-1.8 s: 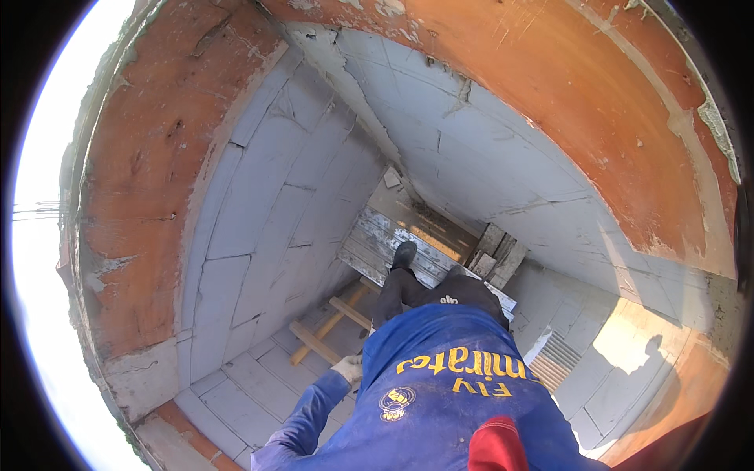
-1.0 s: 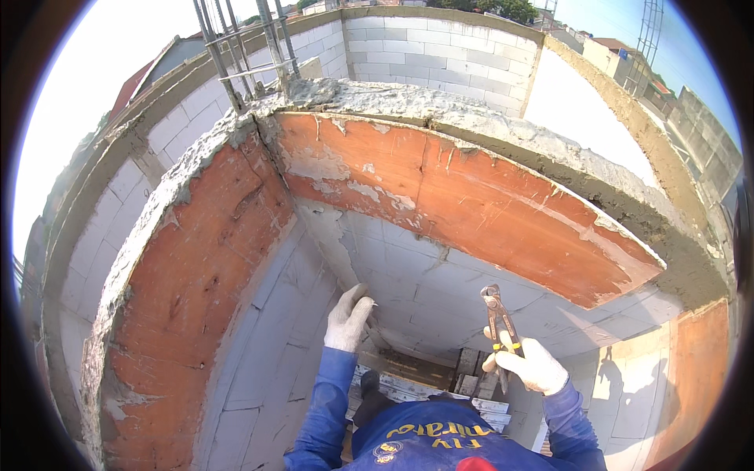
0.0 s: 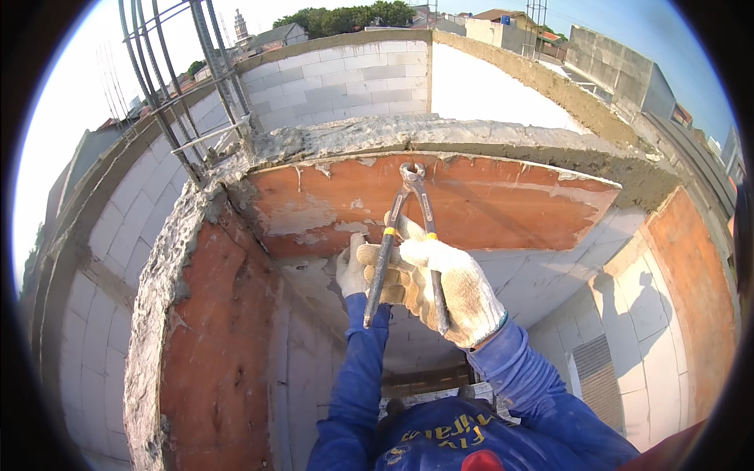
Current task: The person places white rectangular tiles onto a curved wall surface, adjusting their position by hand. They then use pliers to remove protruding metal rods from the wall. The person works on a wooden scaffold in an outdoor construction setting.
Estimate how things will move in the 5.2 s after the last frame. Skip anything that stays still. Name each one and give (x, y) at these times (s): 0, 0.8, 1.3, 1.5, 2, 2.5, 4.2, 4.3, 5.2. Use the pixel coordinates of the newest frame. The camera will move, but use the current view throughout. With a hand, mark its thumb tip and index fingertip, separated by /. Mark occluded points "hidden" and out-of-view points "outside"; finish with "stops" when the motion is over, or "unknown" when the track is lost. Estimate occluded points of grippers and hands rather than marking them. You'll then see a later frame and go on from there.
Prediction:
steel pincers with black and yellow handles: (409, 230) (444, 251) (429, 251) (417, 243) (429, 222) (437, 211) (562, 239) (559, 230) hidden
left hand: (368, 238)/(373, 237) (373, 235)/(376, 243) (418, 312)/(393, 270) (387, 295)/(378, 264) (389, 271)/(382, 241) (378, 252)/(381, 225) (397, 171)/(390, 141) (398, 173)/(390, 143) (409, 166)/(390, 145)
right hand: (428, 251)/(405, 231) (442, 253)/(417, 244) (427, 252)/(410, 253) (421, 238)/(399, 236) (442, 229)/(427, 228) (474, 216)/(447, 213) (557, 253)/(543, 252) (557, 245)/(546, 242) (510, 176)/(513, 160)

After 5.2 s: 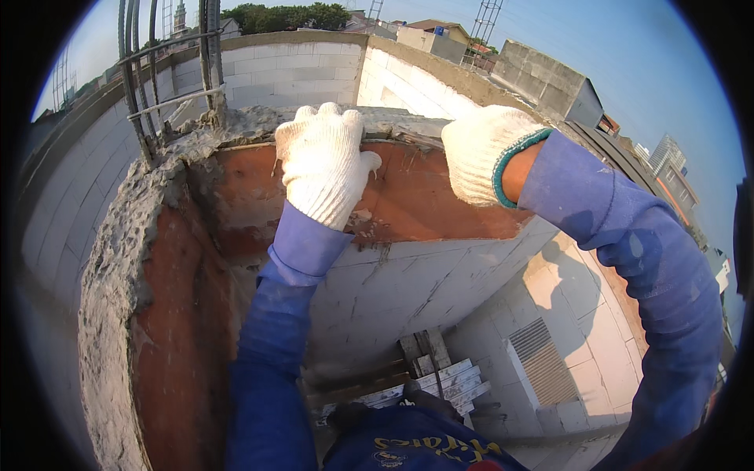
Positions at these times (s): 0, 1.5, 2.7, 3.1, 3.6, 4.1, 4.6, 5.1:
steel pincers with black and yellow handles: hidden (437, 183) (462, 166) (431, 209) (421, 206) (457, 188) (403, 207) (453, 200)
right hand: (475, 170)/(474, 157) (434, 197)/(447, 193) (474, 198)/(493, 195) (416, 238)/(419, 233) (410, 235)/(404, 228) (464, 218)/(456, 219) (381, 224)/(381, 214) (455, 221)/(445, 210)

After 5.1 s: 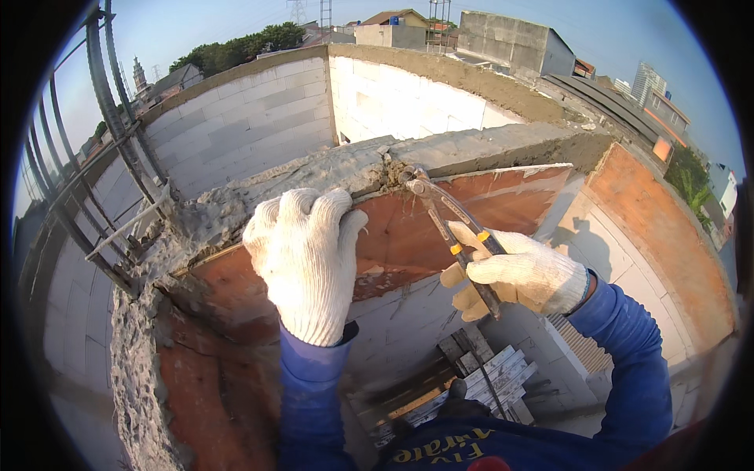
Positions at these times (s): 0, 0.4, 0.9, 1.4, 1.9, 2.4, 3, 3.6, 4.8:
steel pincers with black and yellow handles: (462, 235) (472, 225) (495, 166) (489, 201) (478, 211) (468, 226) (428, 281) (464, 326) (546, 304)
orange plywood formwork board: (395, 238) (395, 238) (395, 238) (395, 238) (395, 238) (395, 238) (395, 238) (406, 237) (387, 312)
left hand: (355, 219)/(345, 203) (353, 218)/(343, 202) (355, 218)/(345, 201) (355, 218)/(344, 201) (355, 216)/(345, 202) (356, 214)/(344, 200) (360, 216)/(352, 203) (350, 215)/(347, 192) (419, 335)/(403, 314)
right hand: (471, 267)/(454, 244) (487, 259)/(475, 233) (530, 195)/(507, 177) (524, 226)/(507, 228) (494, 252)/(494, 259) (484, 267)/(474, 266) (412, 292)/(416, 274) (461, 345)/(465, 327) (539, 290)/(552, 274)

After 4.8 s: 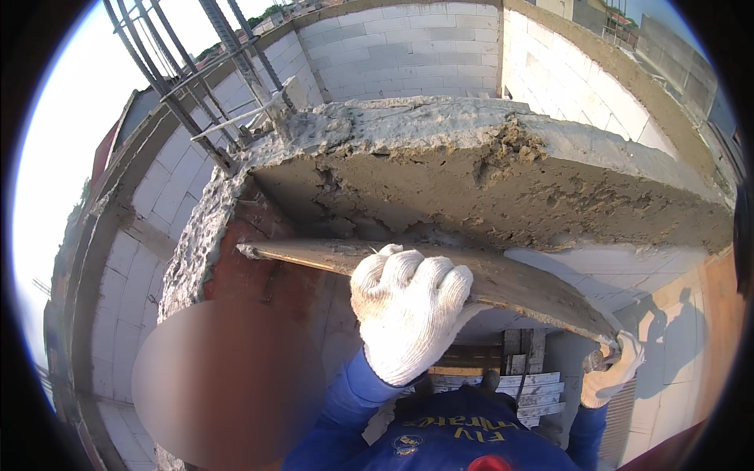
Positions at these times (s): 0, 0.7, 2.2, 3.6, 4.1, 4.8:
steel pincers with black and yellow handles: (602, 359) hidden hidden (379, 272) (375, 267) (368, 279)
orange plywood formwork board: (459, 273) (451, 340) (451, 380) stops
left hand: (470, 311)/(463, 284) (475, 358)/(470, 348) (430, 455)/(430, 459) (368, 278)/(356, 257) (364, 274)/(347, 253) (355, 287)/(346, 263)
right hand: (605, 341)/(625, 334) (554, 376)/(555, 364) (493, 342)/(494, 336) (400, 287)/(381, 280) (395, 276)/(376, 263) (389, 299)/(368, 282)

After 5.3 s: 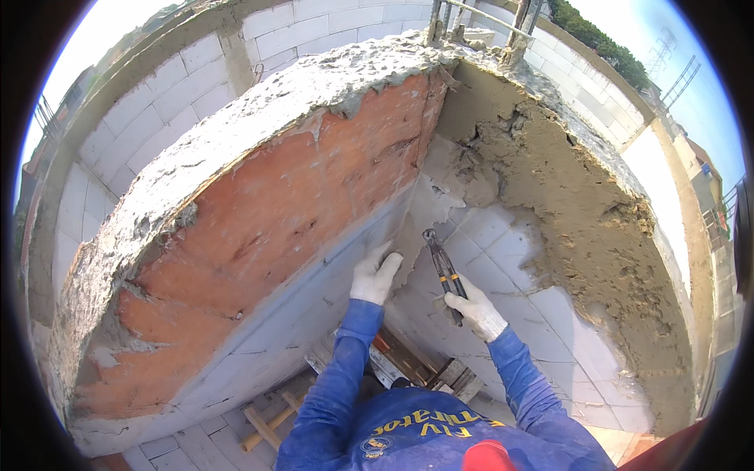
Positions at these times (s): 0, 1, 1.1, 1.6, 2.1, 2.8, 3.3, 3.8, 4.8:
steel pincers with black and yellow handles: (445, 271) (474, 338) (476, 340) (470, 349) (474, 359) (469, 357) (463, 359) (459, 359) (472, 377)
left hand: (396, 257)/(392, 240) (402, 167)/(410, 169) (402, 167)/(414, 169) (418, 160)/(425, 160) (403, 168)/(414, 170) (468, 168)/(476, 178) unknown
right hand: (448, 297)/(445, 277) (469, 361)/(468, 340) (470, 364)/(470, 344) (463, 372)/(463, 354) (467, 379)/(467, 363) (463, 377)/(462, 363) (459, 378)/(459, 365) (461, 374)/(458, 364) (473, 391)/(469, 383)

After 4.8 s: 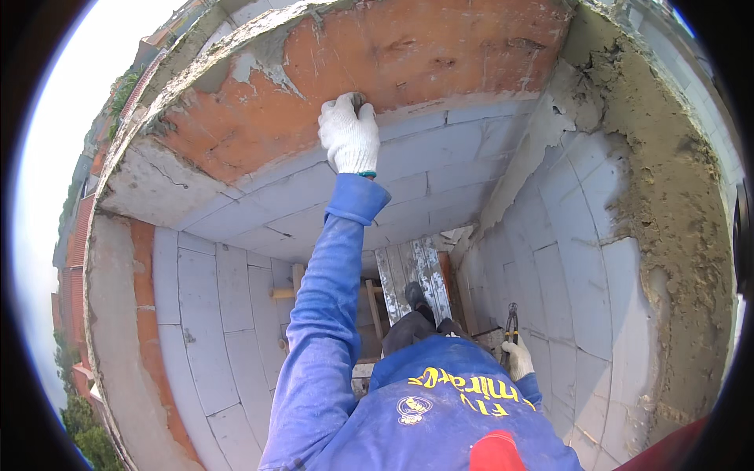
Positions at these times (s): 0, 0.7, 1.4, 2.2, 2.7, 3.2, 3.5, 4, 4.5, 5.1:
steel pincers with black and yellow handles: (511, 330) (505, 312) (514, 312) (509, 313) (512, 314) (512, 318) (510, 308) (419, 194) (376, 158) (378, 158)
left hand: (370, 109)/(357, 103) (372, 90)/(355, 96) (366, 105)/(353, 101) (334, 103)/(338, 103) (370, 104)/(351, 107) (365, 107)/(354, 106) (363, 93)/(351, 88) (344, 95)/(350, 98) (346, 99)/(352, 97) (359, 155)/(379, 158)
right hand: (505, 345)/(505, 335) (498, 327)/(498, 317) (506, 324)/(508, 315) (502, 326)/(503, 316) (504, 327)/(505, 318) (504, 329)/(506, 321) (503, 324)/(502, 316) (424, 224)/(417, 205) (378, 189)/(364, 177) (377, 181)/(365, 166)

